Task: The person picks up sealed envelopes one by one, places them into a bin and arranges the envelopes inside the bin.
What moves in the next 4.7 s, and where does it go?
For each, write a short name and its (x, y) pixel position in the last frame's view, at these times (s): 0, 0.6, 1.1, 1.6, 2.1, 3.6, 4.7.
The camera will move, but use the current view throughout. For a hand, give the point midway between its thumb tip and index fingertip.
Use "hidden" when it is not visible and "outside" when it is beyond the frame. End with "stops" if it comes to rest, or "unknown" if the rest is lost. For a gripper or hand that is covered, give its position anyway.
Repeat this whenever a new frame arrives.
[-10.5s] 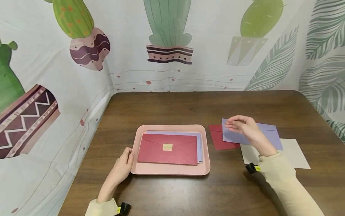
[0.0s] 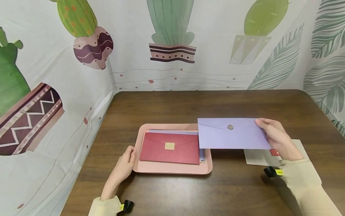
lavender envelope with round seal: hidden hidden (224, 136) (219, 137) (217, 138) (202, 141) (194, 142)

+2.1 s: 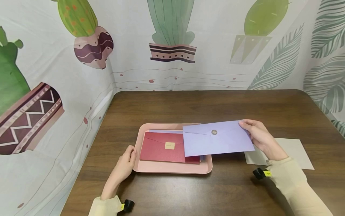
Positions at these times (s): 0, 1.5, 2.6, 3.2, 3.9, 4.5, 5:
lavender envelope with round seal: (217, 138) (202, 141) (194, 142) (185, 143) (177, 143) (176, 143) (175, 145)
right hand: (233, 123) (219, 126) (212, 127) (204, 129) (197, 130) (203, 126) (218, 124)

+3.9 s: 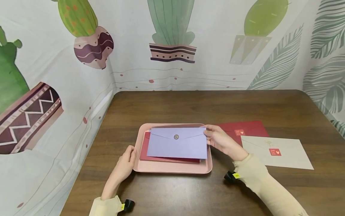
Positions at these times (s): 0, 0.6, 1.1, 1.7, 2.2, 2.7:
right hand: (197, 130) (202, 126) (218, 124) (247, 129) (268, 135) unknown

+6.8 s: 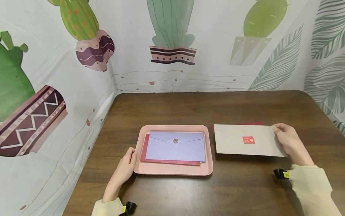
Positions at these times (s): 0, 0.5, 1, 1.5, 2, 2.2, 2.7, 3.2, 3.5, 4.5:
cream envelope with red heart sticker: (249, 140) (244, 139) (240, 139) (237, 140) (233, 139) (231, 139) (227, 139) (224, 139) (222, 139) (213, 140)
right hand: (268, 126) (262, 126) (259, 125) (254, 126) (251, 125) (249, 125) (245, 125) (242, 125) (240, 125) (232, 126)

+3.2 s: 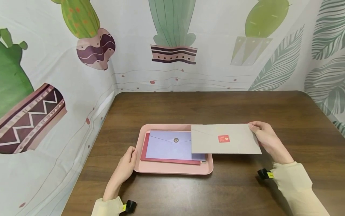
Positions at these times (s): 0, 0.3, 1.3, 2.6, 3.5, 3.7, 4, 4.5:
cream envelope with red heart sticker: (224, 139) (223, 139) (214, 140) (200, 141) (185, 144) (184, 144) (182, 143) (176, 144)
right hand: (243, 125) (241, 125) (233, 125) (219, 127) (205, 129) (203, 129) (202, 128) (198, 129)

